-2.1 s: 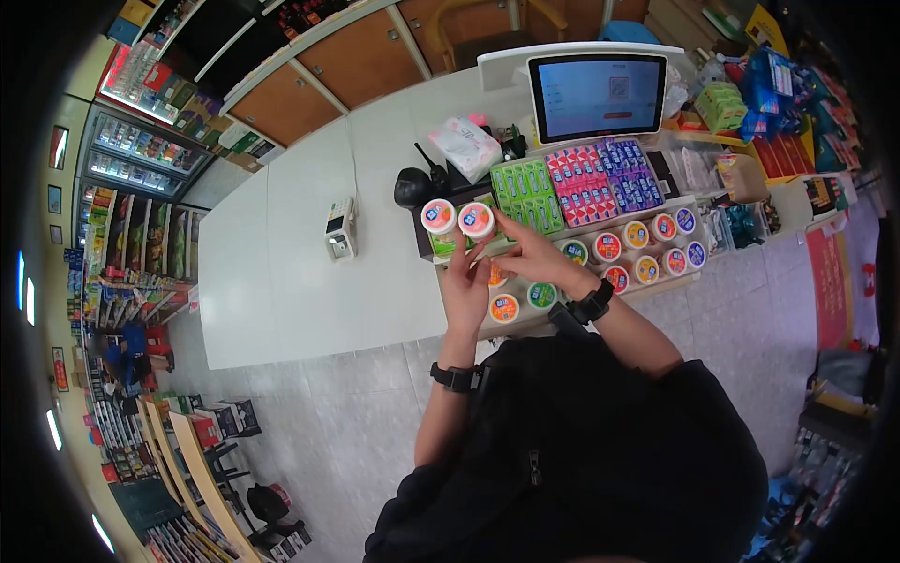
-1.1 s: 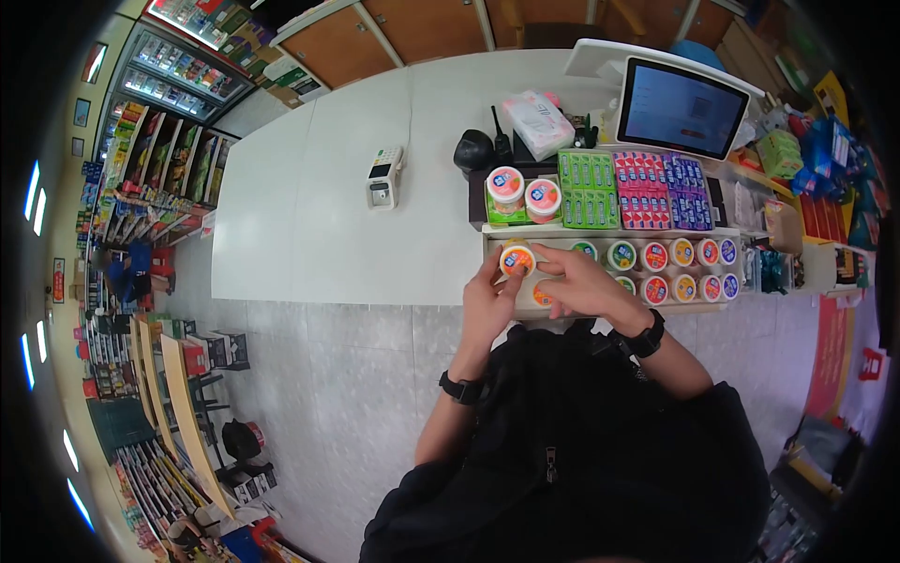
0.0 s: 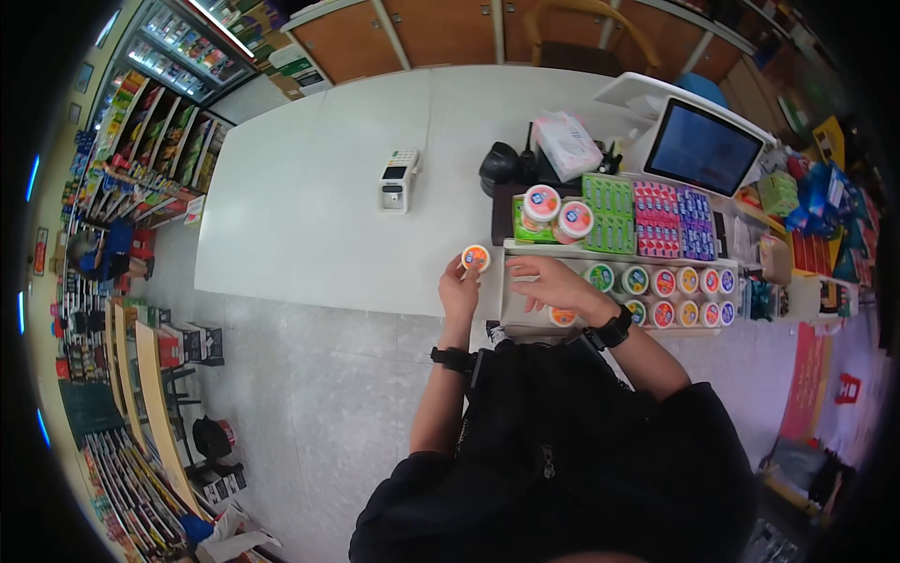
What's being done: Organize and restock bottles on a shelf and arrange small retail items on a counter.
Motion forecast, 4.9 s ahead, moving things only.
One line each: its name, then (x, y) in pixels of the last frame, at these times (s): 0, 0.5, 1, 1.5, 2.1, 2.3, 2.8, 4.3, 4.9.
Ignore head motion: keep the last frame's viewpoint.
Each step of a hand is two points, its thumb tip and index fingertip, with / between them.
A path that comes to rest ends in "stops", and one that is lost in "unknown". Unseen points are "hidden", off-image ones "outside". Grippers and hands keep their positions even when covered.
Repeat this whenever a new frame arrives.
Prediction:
orange-lidded gum bottle: (475, 259) (492, 237) stops
orange-lidded gum bottle: (562, 314) (564, 311) (552, 308) (474, 292) (482, 275) (481, 269) (485, 256) stops
green-lidded gum bottle: hidden hidden hidden hidden hidden hidden (608, 309) (477, 284) (450, 251)
left hand: (476, 257)/(463, 253) (543, 305)/(529, 284) (559, 324)/(548, 290) (491, 299)/(463, 272) (500, 282)/(474, 261) (498, 275)/(470, 255) (488, 268)/(467, 252) (492, 298)/(469, 271) (462, 257)/(437, 245)
right hand: (514, 285)/(509, 262) (577, 316)/(568, 290) (571, 310)/(561, 294) (503, 326)/(486, 280) (565, 300)/(564, 274) (586, 301)/(588, 276) (619, 319)/(620, 293) (521, 323)/(510, 274) (586, 298)/(589, 272)

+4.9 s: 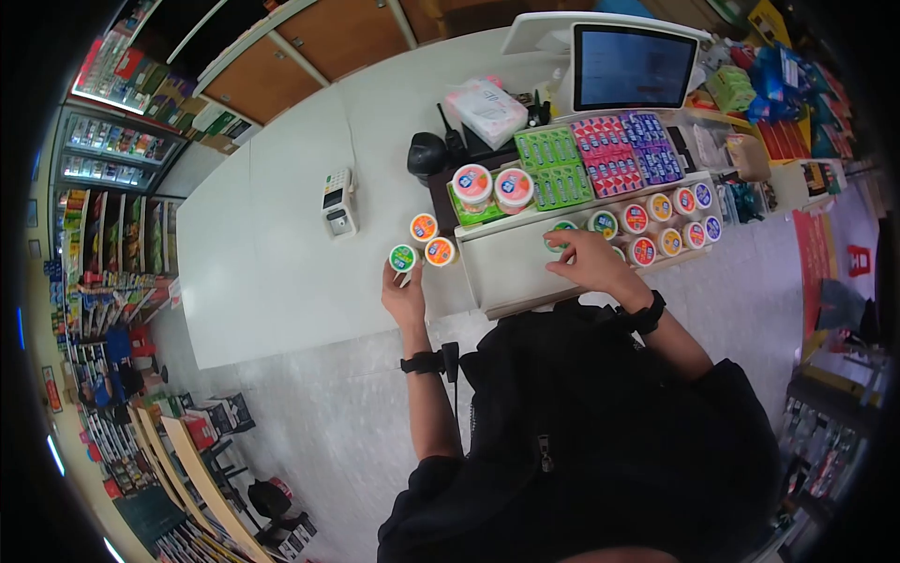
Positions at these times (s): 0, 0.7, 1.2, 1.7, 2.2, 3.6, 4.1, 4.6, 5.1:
green-lidded gum bottle: (561, 234) (563, 240) (532, 257) (417, 295) (408, 266) stops
green-and-yellow-lidded gum bottle: (603, 225) (603, 225) (603, 225) (603, 225) (603, 225) (528, 262) (379, 286) (370, 268) (374, 263)
left hand: (419, 260)/(393, 255) (560, 265)/(539, 228) (545, 264)/(527, 231) (432, 288)/(399, 281) (428, 262)/(396, 257) (537, 283)/(513, 247) (397, 284)/(370, 286) (391, 263)/(366, 265) (438, 271)/(415, 266)
right hand: (551, 264)/(548, 236) (573, 252)/(573, 225) (561, 269)/(551, 241) (552, 262)/(547, 238) (570, 259)/(567, 235) (538, 283)/(528, 244) (537, 274)/(532, 240) (613, 271)/(617, 243) (603, 275)/(606, 240)

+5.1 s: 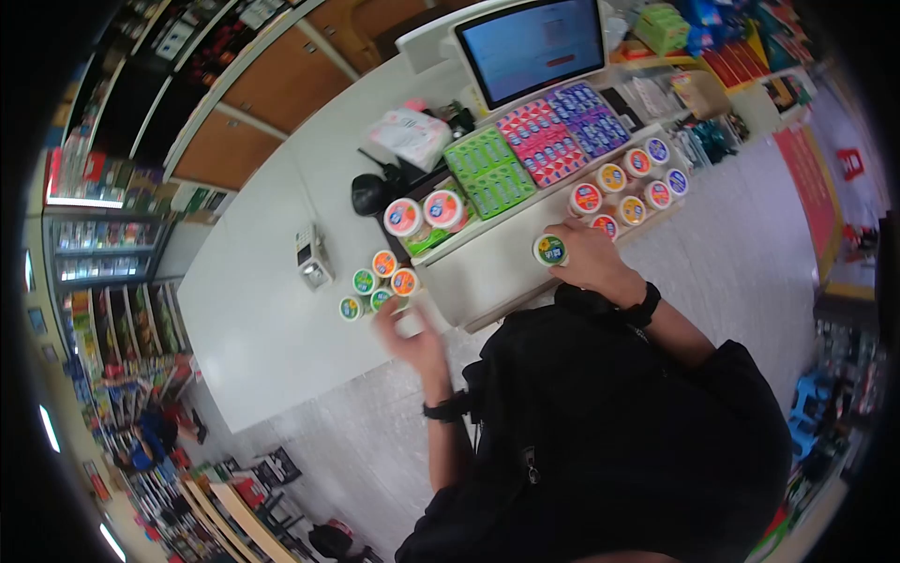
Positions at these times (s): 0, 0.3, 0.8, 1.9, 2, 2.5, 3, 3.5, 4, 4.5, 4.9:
green-and-yellow-lidded gum bottle: (550, 251) (485, 282) (378, 350) (351, 338) stops
red-lidded gum bottle: (586, 198) (586, 198) (586, 198) (506, 267) (488, 282) (391, 338) (389, 336) (369, 342) stops
red-lidded gum bottle: (603, 227) (603, 227) (603, 227) (603, 227) (603, 227) (598, 228) (593, 229) (513, 264) (412, 317) (404, 327) (400, 327)
left hand: (391, 310)/(370, 312) (502, 301)/(467, 262) (399, 330)/(369, 341) (488, 299)/(453, 272) (502, 299)/(468, 266) (406, 326)/(377, 335) (400, 331)/(375, 344) (491, 313)/(455, 288) (431, 316)/(387, 319) (417, 325)/(390, 328) (414, 325)/(381, 328)
right hand: (556, 267)/(550, 231) (498, 294)/(480, 258) (489, 283)/(482, 252) (514, 285)/(507, 244) (500, 299)/(488, 258) (555, 245)/(552, 210) (599, 244)/(590, 206) (529, 277)/(509, 235) (465, 316)/(435, 276) (528, 252)/(518, 223) (538, 257)/(531, 227)

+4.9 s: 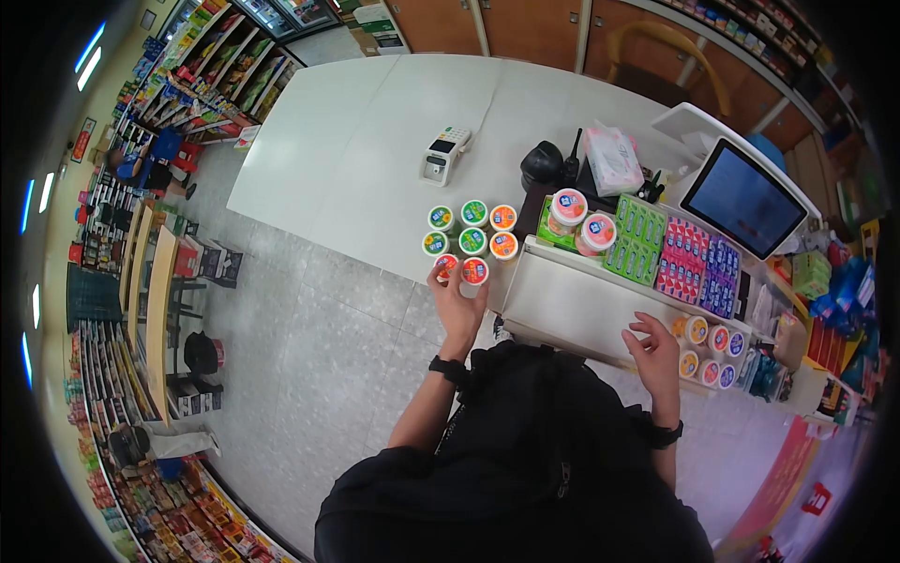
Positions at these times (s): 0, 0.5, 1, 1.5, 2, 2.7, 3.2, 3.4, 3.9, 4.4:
red-lidded gum bottle: (474, 272) (469, 260) (464, 241) stops
yellow-lidded gum bottle: (696, 331) (696, 331) (696, 331) (689, 326) (575, 310) (471, 284) (462, 265) (462, 265) stops
yellow-lidded gum bottle: (688, 363) (688, 363) (688, 363) (688, 363) (688, 363) (681, 360) (628, 331) (541, 300) (483, 273) (492, 269)
left hand: (485, 281)/(462, 258) (483, 268)/(454, 246) (517, 274)/(505, 256) (566, 311)/(561, 296) (564, 328)/(569, 285) (484, 294)/(462, 276) (472, 275)/(454, 257) (473, 275)/(454, 258) (477, 292)/(452, 273) (498, 289)/(466, 256)
right hand: (623, 333)/(637, 311) (684, 354)/(706, 341) (674, 366)/(701, 352) (678, 328)/(701, 318) (572, 329)/(583, 290) (670, 366)/(701, 348) (630, 346)/(657, 316) (545, 323)/(554, 275) (484, 286)/(484, 256) (509, 302)/(516, 277)

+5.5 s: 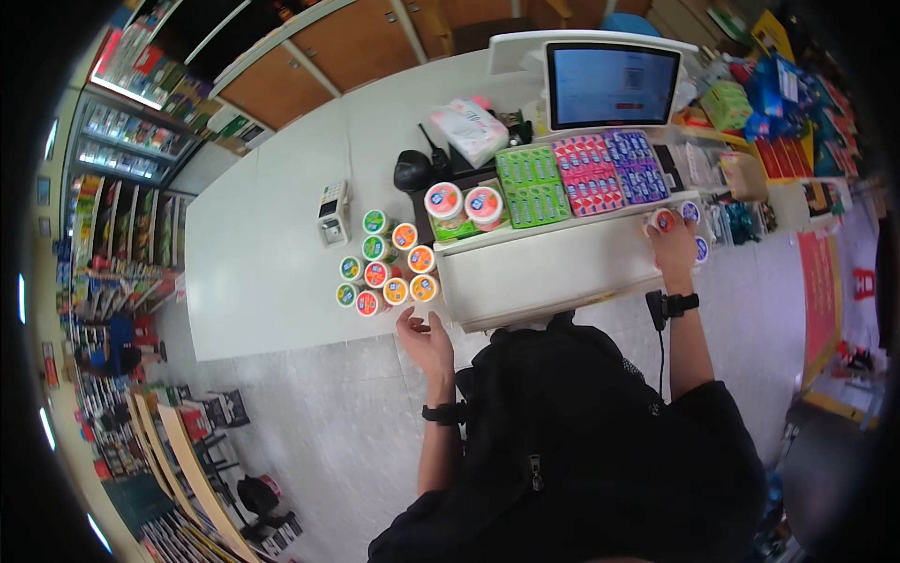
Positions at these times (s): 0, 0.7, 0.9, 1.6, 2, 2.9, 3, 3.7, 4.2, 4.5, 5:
pink-and-orange-lidded gum bottle: (662, 221) (531, 200) (525, 202) stops
pink-and-orange-lidded gum bottle: (677, 256) (677, 256) (677, 256) (675, 258) (628, 194) (554, 192) stops
purple-lidded gum bottle: (689, 213) (689, 213) (689, 213) (689, 213) (689, 213) (689, 213) (689, 213) (709, 202) (600, 191) stops
left hand: (431, 311)/(412, 306) (475, 287)/(467, 281) (485, 282)/(478, 275) (577, 268)/(568, 264) (561, 284)/(547, 280) (547, 266)/(538, 263) (560, 262)/(549, 260) (645, 237)/(634, 236) (607, 244)/(598, 242) (609, 245)/(594, 246) (623, 242)/(611, 239)
right hand: (653, 225)/(670, 209) (523, 211)/(532, 177) (547, 221)/(556, 184) (677, 265)/(681, 239) (634, 208)/(638, 175) (633, 220)/(640, 192) (665, 221)/(675, 197) (705, 208)/(712, 182) (612, 210)/(611, 162) (691, 243)/(696, 203) (694, 256)/(701, 232)

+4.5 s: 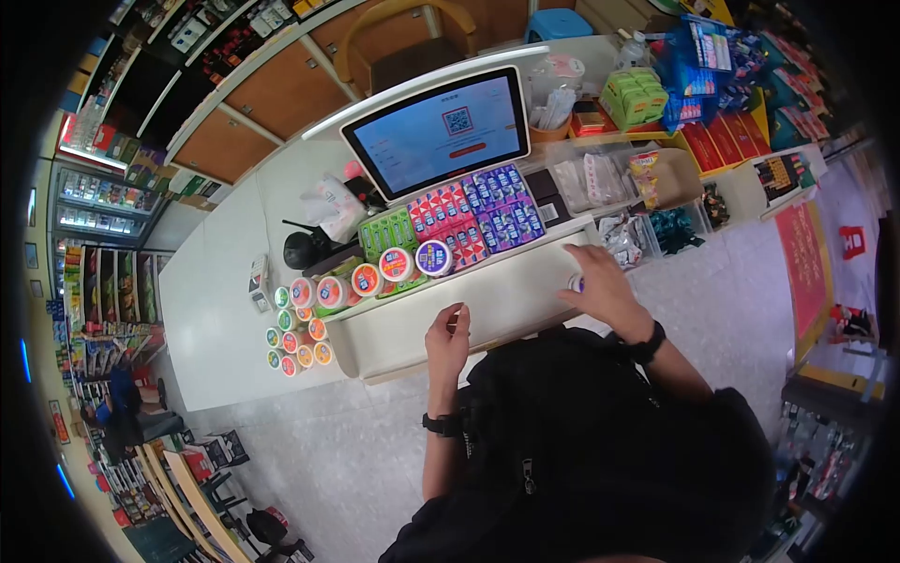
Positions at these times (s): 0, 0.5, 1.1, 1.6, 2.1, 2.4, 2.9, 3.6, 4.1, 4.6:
purple-lidded gum bottle: (578, 284) (582, 285) (460, 245) stops
left hand: (465, 305)/(460, 303) (481, 299)/(475, 293) (451, 312)/(444, 307) (468, 306)/(461, 327) (540, 292)/(521, 309) (582, 292)/(565, 305) (556, 322)/(539, 336) (505, 386)/(498, 400) (593, 329)/(589, 343) (719, 276)/(708, 286)
right hand: (567, 287)/(569, 240) (578, 297)/(585, 268) (471, 263)/(475, 226) (556, 255)/(569, 248) (656, 282)/(666, 292) (678, 294)/(686, 303) (655, 305)/(663, 311) (603, 330)/(610, 329) (682, 308)/(684, 309) (743, 303)/(746, 307)

